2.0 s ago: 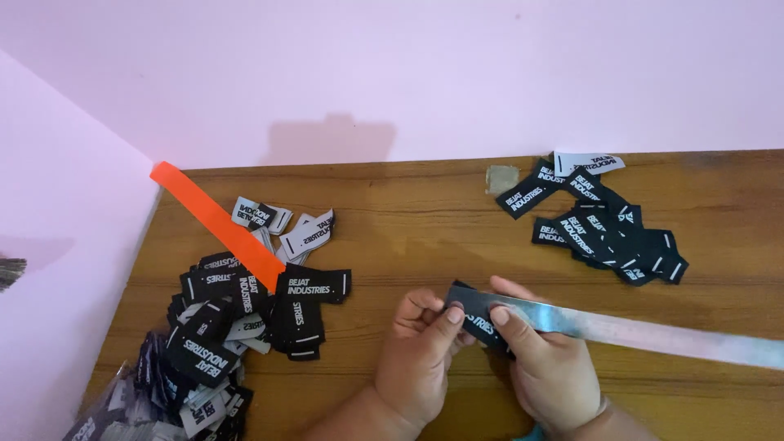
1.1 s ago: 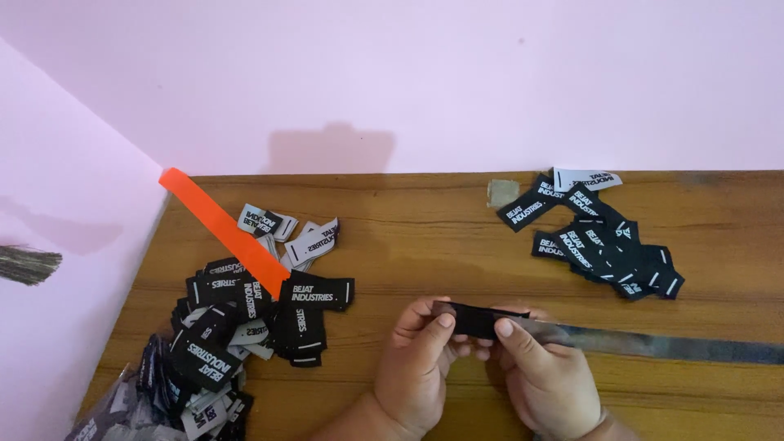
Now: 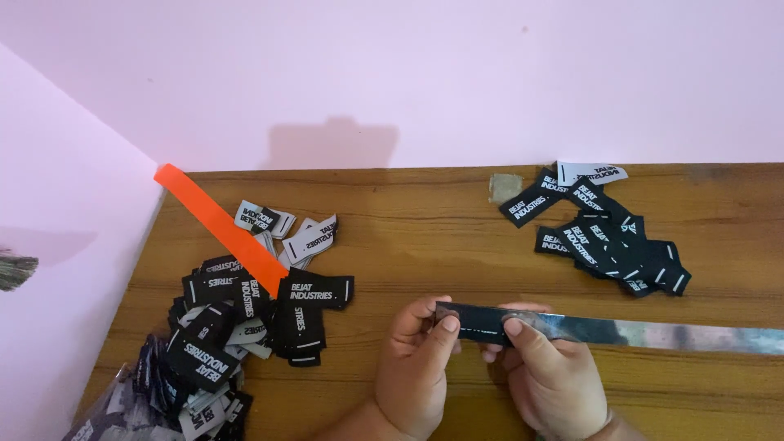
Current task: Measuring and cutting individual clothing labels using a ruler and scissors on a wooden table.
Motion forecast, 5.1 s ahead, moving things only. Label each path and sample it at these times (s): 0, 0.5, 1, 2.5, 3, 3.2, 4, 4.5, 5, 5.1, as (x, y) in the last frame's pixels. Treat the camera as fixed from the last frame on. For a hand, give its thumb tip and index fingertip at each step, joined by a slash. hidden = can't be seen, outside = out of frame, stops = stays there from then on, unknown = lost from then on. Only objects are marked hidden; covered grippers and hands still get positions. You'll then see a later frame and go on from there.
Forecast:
steel ruler: (625, 332) (627, 333) (606, 346) (614, 376) (591, 358) (588, 355) (585, 350) (589, 358) (575, 343) (572, 342)
black clothing label: (477, 326) (476, 326) (453, 309) (555, 233) stops
black clothing label with pale back: (317, 290) (317, 290) (317, 290) hidden (337, 275) (336, 273) (427, 317) (441, 323) (451, 302) (454, 305)
blue-handled scissors: outside outside outside outside outside outside outside outside (494, 372) (494, 372)
left hand: (450, 322)/(448, 303) (449, 321)/(449, 303) (421, 304)/(421, 302) (329, 314)/(332, 292) (354, 275)/(326, 284) (357, 276)/(319, 279) (393, 259)/(417, 294) (441, 324)/(429, 320) (445, 304)/(422, 307) (441, 308)/(425, 306)
right hand: (513, 319)/(507, 312) (515, 321)/(507, 312) (581, 300)/(511, 297) (512, 344)/(499, 301) (560, 353)/(542, 322) (559, 351)/(545, 329) (561, 347)/(545, 325) outside/(527, 430) (554, 349)/(540, 319) (558, 349)/(541, 320)

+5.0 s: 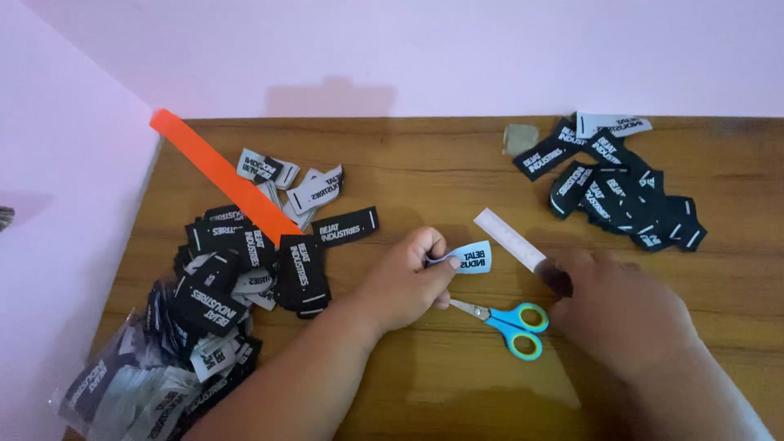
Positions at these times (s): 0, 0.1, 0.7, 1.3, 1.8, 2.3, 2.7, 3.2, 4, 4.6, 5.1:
steel ruler: (588, 300) (586, 300) (590, 305) (598, 262) (599, 271) (693, 351) (693, 283) (654, 278) (642, 273) (647, 276) (655, 280)
black clothing label with pale back: (463, 258) (466, 261) (459, 256) (462, 248) (442, 254) (478, 275) (494, 279) (505, 291) (511, 293) stops
left hand: (456, 261)/(433, 263) (452, 265)/(436, 262) (457, 263)/(454, 259) (448, 263)/(459, 250) (445, 249)/(451, 254) (480, 264)/(482, 267) (497, 268)/(510, 270) (502, 276)/(515, 270) (505, 279)/(507, 270) (495, 273)/(501, 265) (494, 275)/(496, 268)
right hand: (565, 306)/(551, 278) (570, 306)/(552, 278) (574, 308)/(578, 276) (567, 264)/(577, 249) (525, 272)/(549, 249) (536, 320)/(519, 266) (532, 279)/(510, 271) (530, 289)/(522, 265) (537, 281)/(531, 284) (539, 278)/(522, 269) (539, 279)/(520, 270)

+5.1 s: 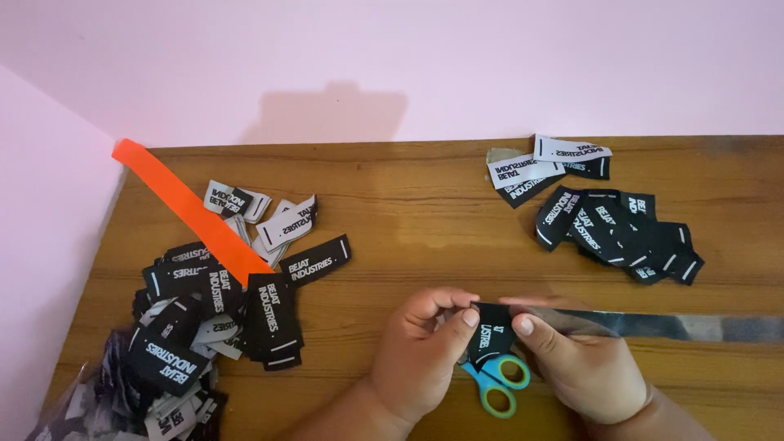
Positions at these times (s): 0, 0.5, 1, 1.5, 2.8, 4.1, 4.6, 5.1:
steel ruler: (643, 326) (640, 323) (638, 322) (639, 322) (642, 322) (640, 309) (648, 311) (654, 311)
black clothing label with pale back: (492, 333) (492, 333) (490, 332) (491, 333) (492, 332) (494, 305) (500, 314) (513, 313)
left hand: (473, 313)/(475, 305) (474, 314)/(476, 306) (472, 314)/(476, 305) (473, 315)/(474, 307) (473, 313)/(474, 309) (485, 322)/(480, 310) (480, 317)/(476, 326) (476, 316)/(471, 306)
right hand: (521, 318)/(501, 305) (520, 324)/(506, 305) (518, 321)/(506, 305) (517, 322)/(502, 306) (518, 323)/(505, 304) (535, 310)/(530, 302) (534, 312)/(536, 306) (541, 314)/(524, 298)

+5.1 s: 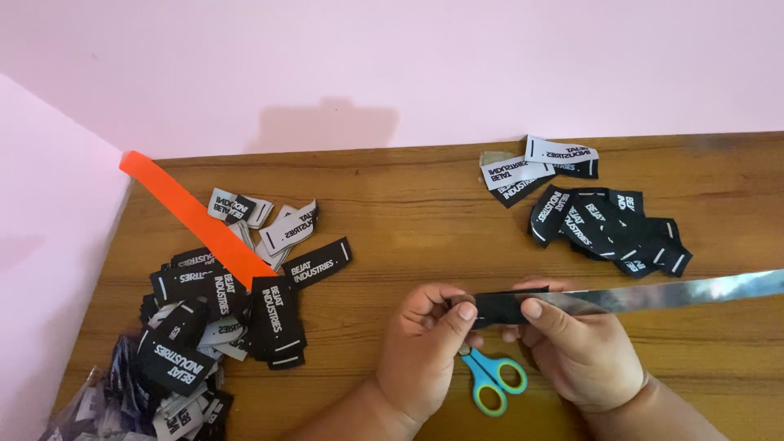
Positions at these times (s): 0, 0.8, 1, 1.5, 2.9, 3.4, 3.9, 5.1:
steel ruler: (637, 298) (623, 295) (623, 292) (624, 297) (621, 294) (622, 294) (622, 296) (602, 289)
black clothing label with pale back: (505, 306) (487, 304) (488, 304) (487, 305) (488, 303) (487, 303) (488, 304) (483, 297)
left hand: (470, 309)/(465, 301) (454, 296)/(453, 285) (456, 299)/(453, 285) (453, 297)/(445, 287) (453, 296)/(446, 285) (451, 294)/(441, 284) stops
right hand: (532, 306)/(516, 292) (529, 301)/(518, 294) (528, 296)/(528, 299) (535, 300)/(527, 290) (532, 294)/(529, 296) (531, 293)/(520, 296) (533, 295)/(521, 296) (527, 287)/(515, 295)

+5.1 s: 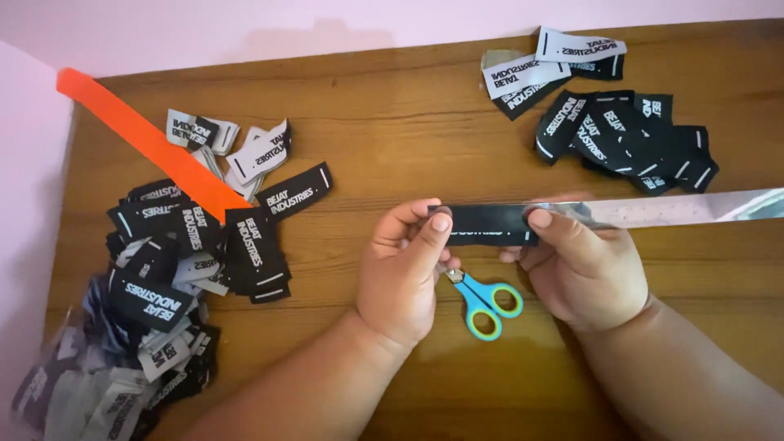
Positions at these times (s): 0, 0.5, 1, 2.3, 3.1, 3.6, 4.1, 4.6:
steel ruler: (625, 213) (639, 202) (650, 201) (674, 232) (683, 232) (683, 228) (680, 229) (673, 231)
black clothing label with pale back: (483, 228) (514, 267) (486, 255) (479, 251) (484, 257) stops
left hand: (442, 220)/(434, 212) (432, 225)/(431, 200) (483, 247)/(483, 227) (473, 238)/(474, 228) stops
right hand: (535, 214)/(520, 225) (548, 238)/(545, 227) (536, 231)/(527, 192) (519, 232)/(505, 241) (510, 240)/(506, 230) (513, 234)/(508, 218) (513, 234)/(507, 218) (510, 234)/(501, 209)

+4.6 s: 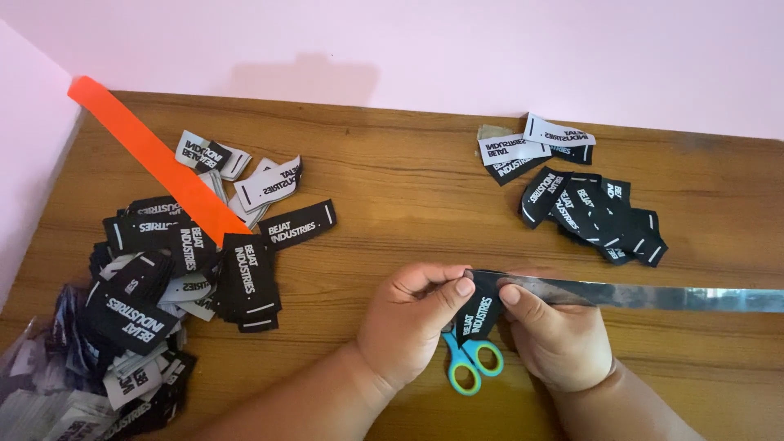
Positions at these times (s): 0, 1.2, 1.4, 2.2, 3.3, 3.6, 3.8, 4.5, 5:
left hand: (467, 285)/(467, 274) (466, 286)/(465, 277) (466, 287)/(464, 276) (465, 286)/(465, 277) (472, 294)/(480, 279) (474, 295)/(479, 280) (473, 298)/(480, 287) (477, 307)/(480, 300) (480, 305)/(480, 290)
right hand: (505, 285)/(497, 262) (507, 284)/(496, 285) (506, 284)/(497, 290) (505, 286)/(495, 287) (495, 297)/(486, 312) (494, 296)/(480, 305) (495, 298)/(483, 314) (497, 314)/(495, 299) (516, 285)/(502, 285)

